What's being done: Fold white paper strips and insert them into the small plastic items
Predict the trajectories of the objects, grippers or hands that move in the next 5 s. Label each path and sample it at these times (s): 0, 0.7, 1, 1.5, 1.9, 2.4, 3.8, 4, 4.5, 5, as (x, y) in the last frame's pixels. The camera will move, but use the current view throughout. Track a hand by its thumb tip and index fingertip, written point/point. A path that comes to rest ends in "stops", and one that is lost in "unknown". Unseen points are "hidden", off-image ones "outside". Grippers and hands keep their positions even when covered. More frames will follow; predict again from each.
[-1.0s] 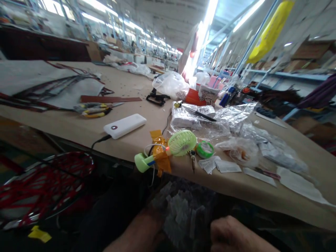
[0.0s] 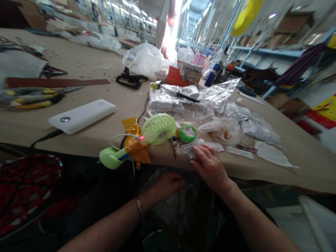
white paper strip: (193, 149) (196, 163) (198, 173) (197, 184) (199, 180) hidden hidden hidden hidden hidden
white paper strip: hidden hidden hidden (212, 151) (209, 164) (200, 185) (195, 193) (198, 196) hidden hidden
white paper strip: hidden hidden hidden hidden hidden hidden (242, 154) (221, 175) (191, 195) (190, 192)
left hand: (183, 184)/(182, 190) (188, 168)/(197, 174) (203, 169)/(204, 171) (201, 173)/(203, 175) (203, 170)/(207, 171) (207, 176)/(206, 178) (200, 182)/(201, 185) (203, 183)/(206, 187) (198, 187)/(197, 188) (197, 187)/(195, 191)
right hand: (193, 161)/(192, 151) (198, 173)/(193, 172) (206, 185)/(201, 178) (212, 163)/(208, 159) (213, 177)/(209, 175) (208, 198)/(201, 198) (243, 167)/(239, 164) (227, 187)/(222, 185) (196, 215)/(189, 214) (194, 215)/(186, 214)

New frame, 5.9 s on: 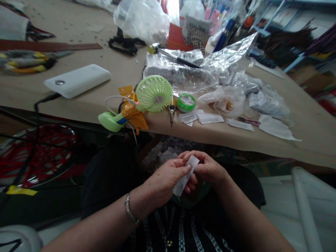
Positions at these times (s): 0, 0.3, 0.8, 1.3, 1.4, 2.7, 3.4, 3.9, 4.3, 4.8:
white paper strip: (186, 176) (183, 169) (178, 168) (175, 148) (173, 143) (171, 130) hidden hidden hidden hidden
white paper strip: hidden hidden hidden hidden hidden hidden (188, 116) (192, 124) (187, 142) (188, 149)
left hand: (195, 165)/(197, 174) (190, 161)/(192, 168) (184, 157)/(188, 163) (178, 150)/(180, 158) (174, 146)/(178, 148) (168, 128)/(171, 133) (167, 139)/(171, 137) (182, 139)/(183, 145) (197, 133)/(196, 137) (194, 140)/(195, 143)
right hand: (194, 169)/(183, 160) (189, 162)/(187, 147) (189, 154)/(186, 149) (178, 144)/(178, 148) (177, 142)/(177, 145) (175, 128)/(174, 131) (188, 129)/(188, 119) (195, 131)/(190, 130) (193, 151)/(187, 150) (208, 132)/(206, 128)

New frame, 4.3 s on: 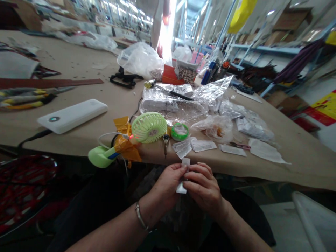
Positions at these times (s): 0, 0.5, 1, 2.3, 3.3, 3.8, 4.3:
white paper strip: hidden (204, 150) (189, 182) (186, 189) hidden hidden hidden
white paper strip: hidden hidden hidden (188, 184) (182, 196) (180, 197) (177, 197)
left hand: (193, 166)/(192, 169) (190, 170)/(192, 173) (196, 172)/(198, 172) (195, 176)/(196, 175) (191, 183)/(193, 191) (190, 185)/(190, 192) (186, 185)/(187, 191)
right hand: (190, 185)/(184, 185) (204, 160)/(201, 157) (194, 191)/(190, 193) (194, 196)/(188, 197) (190, 184)/(188, 179) (188, 186)/(186, 171) (185, 185)/(180, 173)

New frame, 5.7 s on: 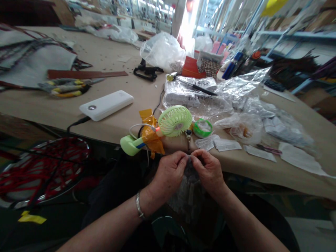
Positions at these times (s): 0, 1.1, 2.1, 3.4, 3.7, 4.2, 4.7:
white paper strip: hidden hidden (210, 150) (211, 180) (209, 181) (215, 184) hidden
white paper strip: hidden hidden hidden hidden (227, 149) (215, 178) (211, 184)
left hand: (188, 159)/(191, 164) (186, 164)/(189, 171) (208, 157)/(214, 164) (217, 168)/(219, 171) (214, 170)/(216, 172) (223, 173)/(223, 172) (218, 172)/(219, 173)
right hand: (193, 158)/(192, 160) (201, 165)/(199, 158) (215, 159)/(211, 159) (226, 166)/(226, 153) (227, 159)/(223, 153) (218, 191)/(213, 190) (240, 173)/(241, 159)

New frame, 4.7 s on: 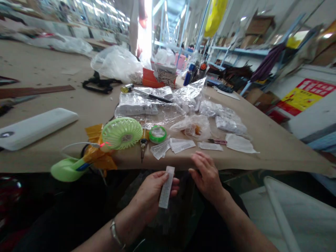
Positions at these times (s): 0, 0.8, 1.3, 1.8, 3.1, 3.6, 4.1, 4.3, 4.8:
white paper strip: hidden (193, 164) (160, 189) (159, 192) (147, 200) (143, 200) (142, 179) (141, 174) (142, 170)
left hand: (173, 174)/(174, 175) (172, 176)/(175, 178) (165, 176)/(165, 179) (163, 178)/(168, 179) (154, 187)/(156, 194) (151, 184)/(155, 189) (145, 181)/(148, 190) (142, 177)/(146, 180) (139, 169)/(144, 172)
right hand: (191, 170)/(189, 157) (196, 172)/(193, 171) (163, 200)/(158, 203) (169, 183)/(171, 175) (158, 187)/(155, 173) (155, 181)/(154, 178) (145, 177)/(148, 180) (143, 174)/(145, 175) (145, 168)/(146, 170)

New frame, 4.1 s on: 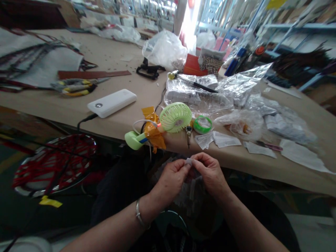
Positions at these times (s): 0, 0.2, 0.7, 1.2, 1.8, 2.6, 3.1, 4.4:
white paper strip: (189, 162) (187, 158) (188, 154) (188, 153) (187, 161) hidden hidden hidden
white paper strip: hidden hidden hidden hidden hidden (207, 156) (203, 176) hidden
white paper strip: hidden hidden hidden hidden hidden hidden (227, 141) (205, 178)
left hand: (192, 165)/(194, 174) (189, 161)/(191, 164) (187, 152)/(190, 157) (187, 151)/(189, 156) (186, 161)/(189, 164) (205, 158)/(210, 163) (210, 164)/(211, 165) (216, 169)/(216, 169)
right hand: (192, 161)/(193, 164) (190, 158)/(191, 160) (191, 153)/(191, 155) (192, 151)/(191, 153) (199, 161)/(197, 156) (208, 169)/(204, 167) (223, 155)/(224, 143) (248, 161)/(255, 150)

